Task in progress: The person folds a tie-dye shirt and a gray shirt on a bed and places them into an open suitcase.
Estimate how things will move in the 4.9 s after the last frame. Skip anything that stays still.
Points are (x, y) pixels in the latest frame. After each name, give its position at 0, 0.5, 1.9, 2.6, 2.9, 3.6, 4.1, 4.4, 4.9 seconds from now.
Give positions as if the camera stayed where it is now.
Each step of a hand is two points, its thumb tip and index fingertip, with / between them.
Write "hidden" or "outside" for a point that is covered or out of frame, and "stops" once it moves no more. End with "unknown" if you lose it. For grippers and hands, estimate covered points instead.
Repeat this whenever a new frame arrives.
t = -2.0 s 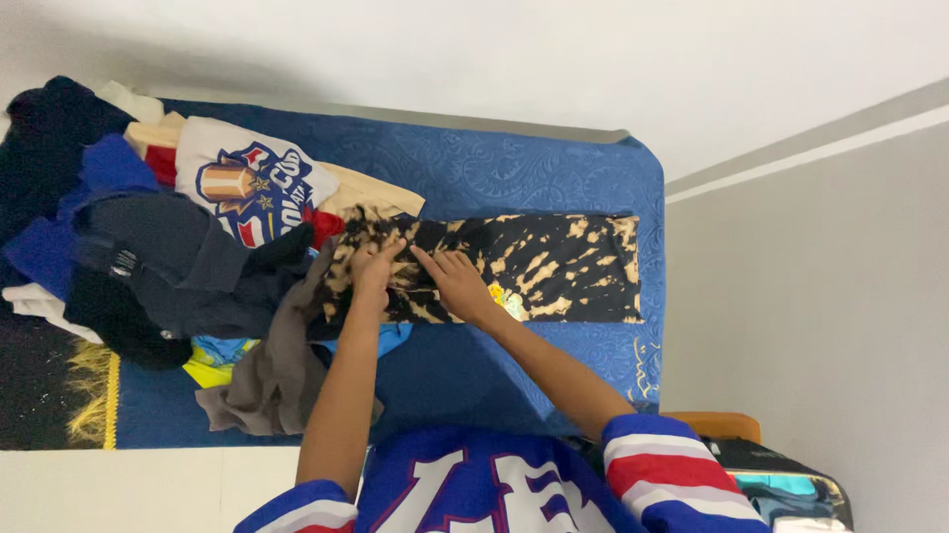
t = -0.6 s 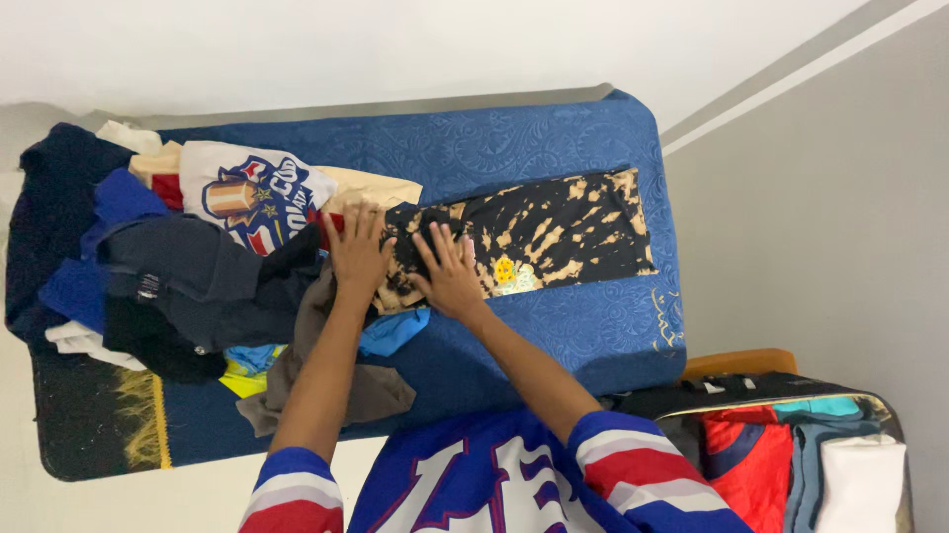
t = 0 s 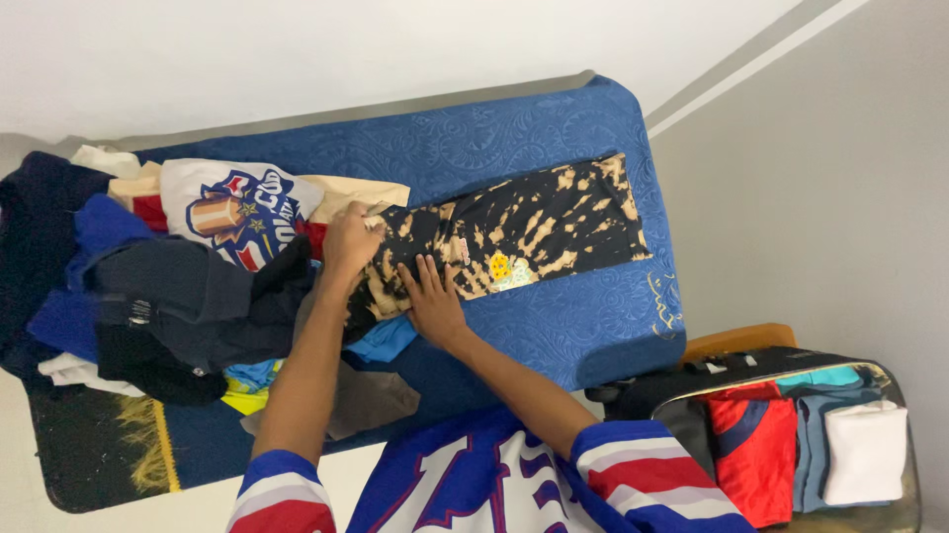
black and tan tie-dye shirt: (501, 237) (508, 241) (531, 260) (494, 108) (487, 62) (482, 220) (485, 254) (483, 248) (473, 234)
left hand: (383, 224)/(367, 211) (389, 224)/(394, 219) (456, 238)/(458, 237) outside outside (455, 288)/(457, 277) (479, 356)/(477, 337) (470, 333)/(468, 316) (457, 315)/(452, 314)
right hand: (406, 309)/(401, 263) (448, 292)/(427, 271) (531, 240)/(518, 239) outside outside (526, 267)/(520, 260) (527, 341)/(521, 322) (530, 313)/(521, 305) (523, 300)/(519, 290)

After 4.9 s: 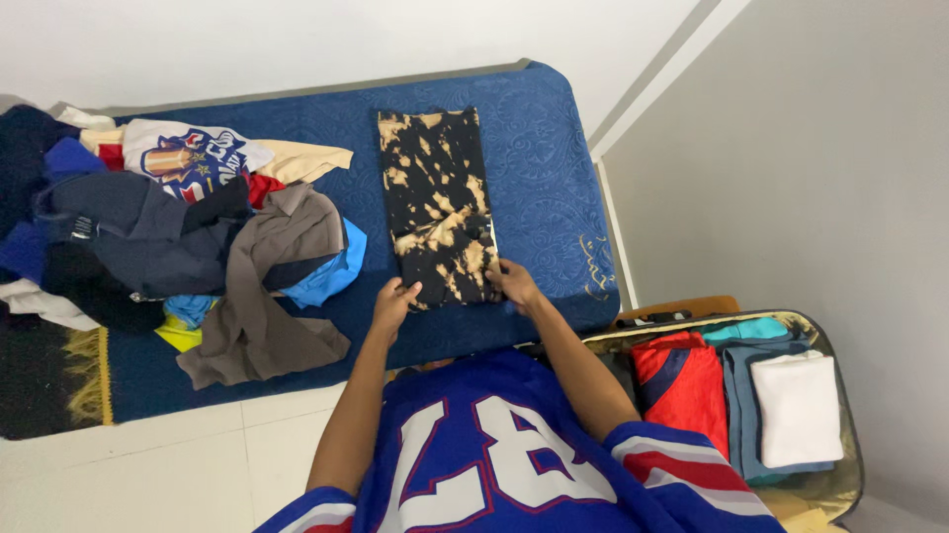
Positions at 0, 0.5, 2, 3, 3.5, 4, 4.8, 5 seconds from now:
black and tan tie-dye shirt: (437, 209) (440, 212) (439, 214) (443, 217) (442, 220) (449, 236) (447, 223) (445, 222)
left hand: (421, 285)/(418, 285) (421, 301)/(414, 292) (442, 282)/(435, 254) (450, 318)/(437, 279) (429, 329)/(432, 288) (428, 329)/(430, 313) (414, 236)/(408, 233) (413, 238)/(409, 235)
right hand: (487, 273)/(485, 266) (492, 288)/(494, 276) (451, 278)/(451, 246) (458, 309)/(465, 271) (489, 311)/(473, 281) (508, 313)/(500, 303) (495, 228)/(497, 230) (494, 231)/(495, 232)

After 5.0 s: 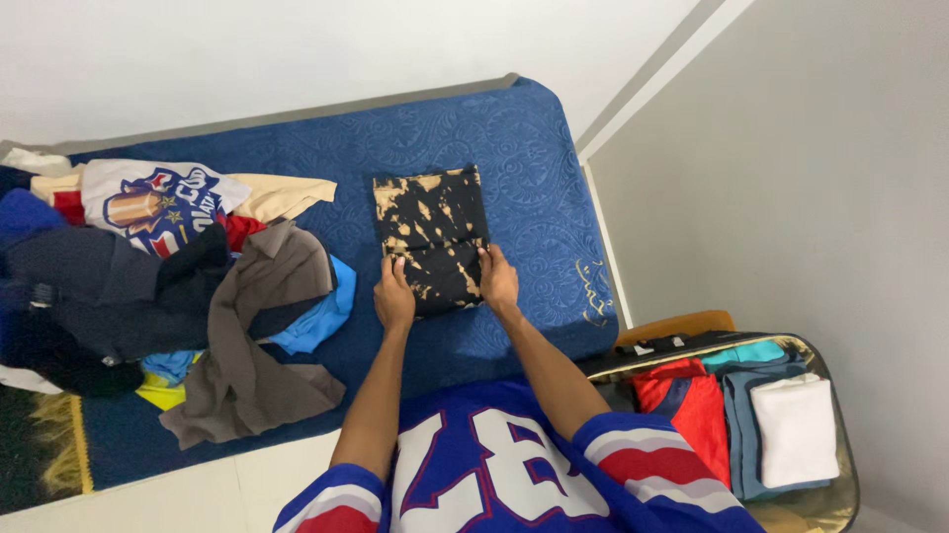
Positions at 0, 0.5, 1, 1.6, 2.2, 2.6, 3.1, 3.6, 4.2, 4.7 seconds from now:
left hand: (399, 260)/(395, 256) (389, 259)/(390, 256) (387, 260)/(388, 262) (427, 268)/(414, 247) (420, 295)/(407, 267) (427, 332)/(406, 290) (411, 319)/(402, 291) (400, 262)/(391, 250) (380, 216)/(378, 227) (382, 211)/(379, 229)
right hand: (483, 249)/(484, 249) (482, 249)/(484, 248) (482, 249)/(487, 252) (444, 266)/(450, 236) (464, 285)/(471, 251) (474, 331)/(464, 281) (488, 303)/(486, 281) (490, 244)/(491, 236) (480, 207)/(484, 206) (480, 202)/(493, 204)

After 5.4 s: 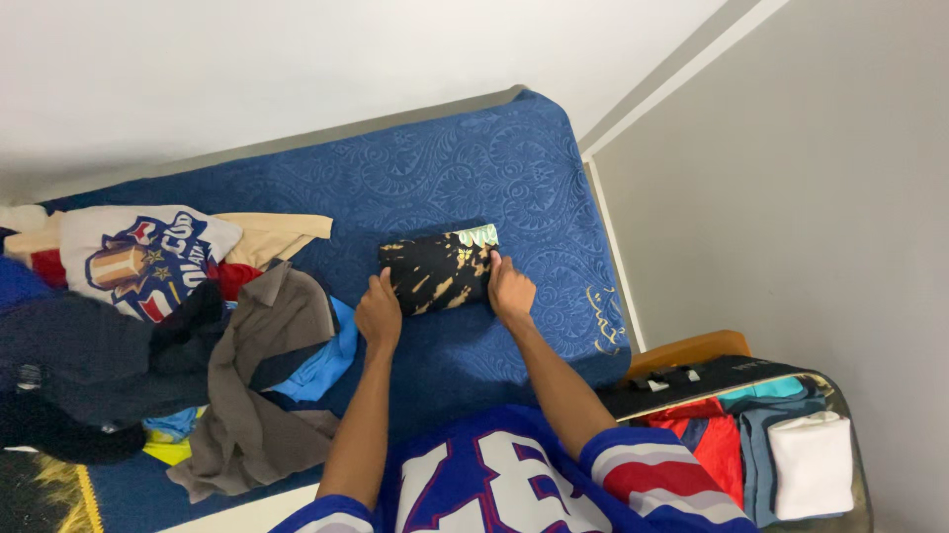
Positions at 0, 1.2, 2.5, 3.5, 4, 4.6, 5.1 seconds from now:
black and tan tie-dye shirt: (437, 271) (437, 261) (466, 309) (674, 452) outside outside outside
left hand: (388, 271)/(382, 287) (438, 262)/(423, 234) (419, 296)/(424, 288) (660, 411)/(652, 405) (708, 493)/(695, 477) (642, 506)/(626, 488) (623, 510)/(604, 498)
right hand: (494, 258)/(502, 271) (442, 258)/(443, 224) (509, 297)/(506, 287) (729, 481)/(713, 465) outside outside outside

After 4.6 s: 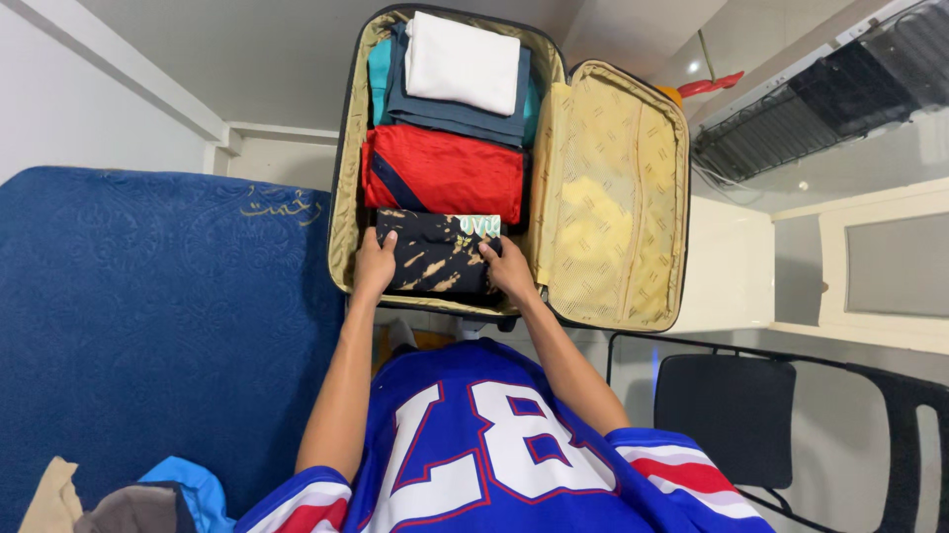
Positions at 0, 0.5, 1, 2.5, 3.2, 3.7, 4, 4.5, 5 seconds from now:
black and tan tie-dye shirt: (436, 253) (435, 263) (434, 273) (432, 288) (438, 299) (434, 300) (437, 295) stops
left hand: (391, 233)/(380, 229) (392, 248)/(379, 251) (394, 262)/(367, 255) (410, 323)/(419, 250) (406, 339)/(412, 264) (406, 339)/(410, 264) (397, 330)/(396, 260) (401, 328)/(401, 261) (392, 310)/(392, 256)
right hand: (481, 244)/(483, 242) (478, 257)/(483, 253) (480, 261)/(506, 250) (455, 322)/(448, 252) (469, 332)/(466, 264) (469, 333)/(466, 262) (476, 325)/(478, 258) (475, 327)/(480, 260) (473, 323)/(486, 261)

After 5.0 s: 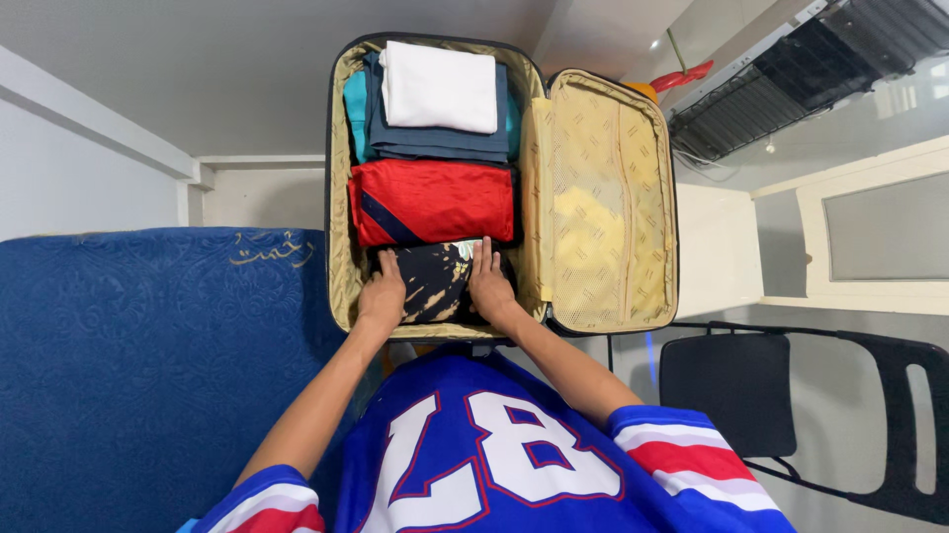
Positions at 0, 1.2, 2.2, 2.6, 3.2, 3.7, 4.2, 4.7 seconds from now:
black and tan tie-dye shirt: (434, 281) (403, 276) (335, 248) (335, 248) hidden hidden hidden hidden
gray shirt: (35, 518) (35, 518) (35, 518) (35, 518) (35, 518) outside outside outside
left hand: (392, 304)/(386, 249) (380, 298)/(357, 243) (147, 350)/(81, 349) (126, 372)/(63, 373) outside outside outside outside
right hand: (474, 308)/(481, 245) (426, 291)/(445, 231) (145, 319)/(95, 271) (144, 339)/(77, 306) (14, 467)/outside outside outside outside

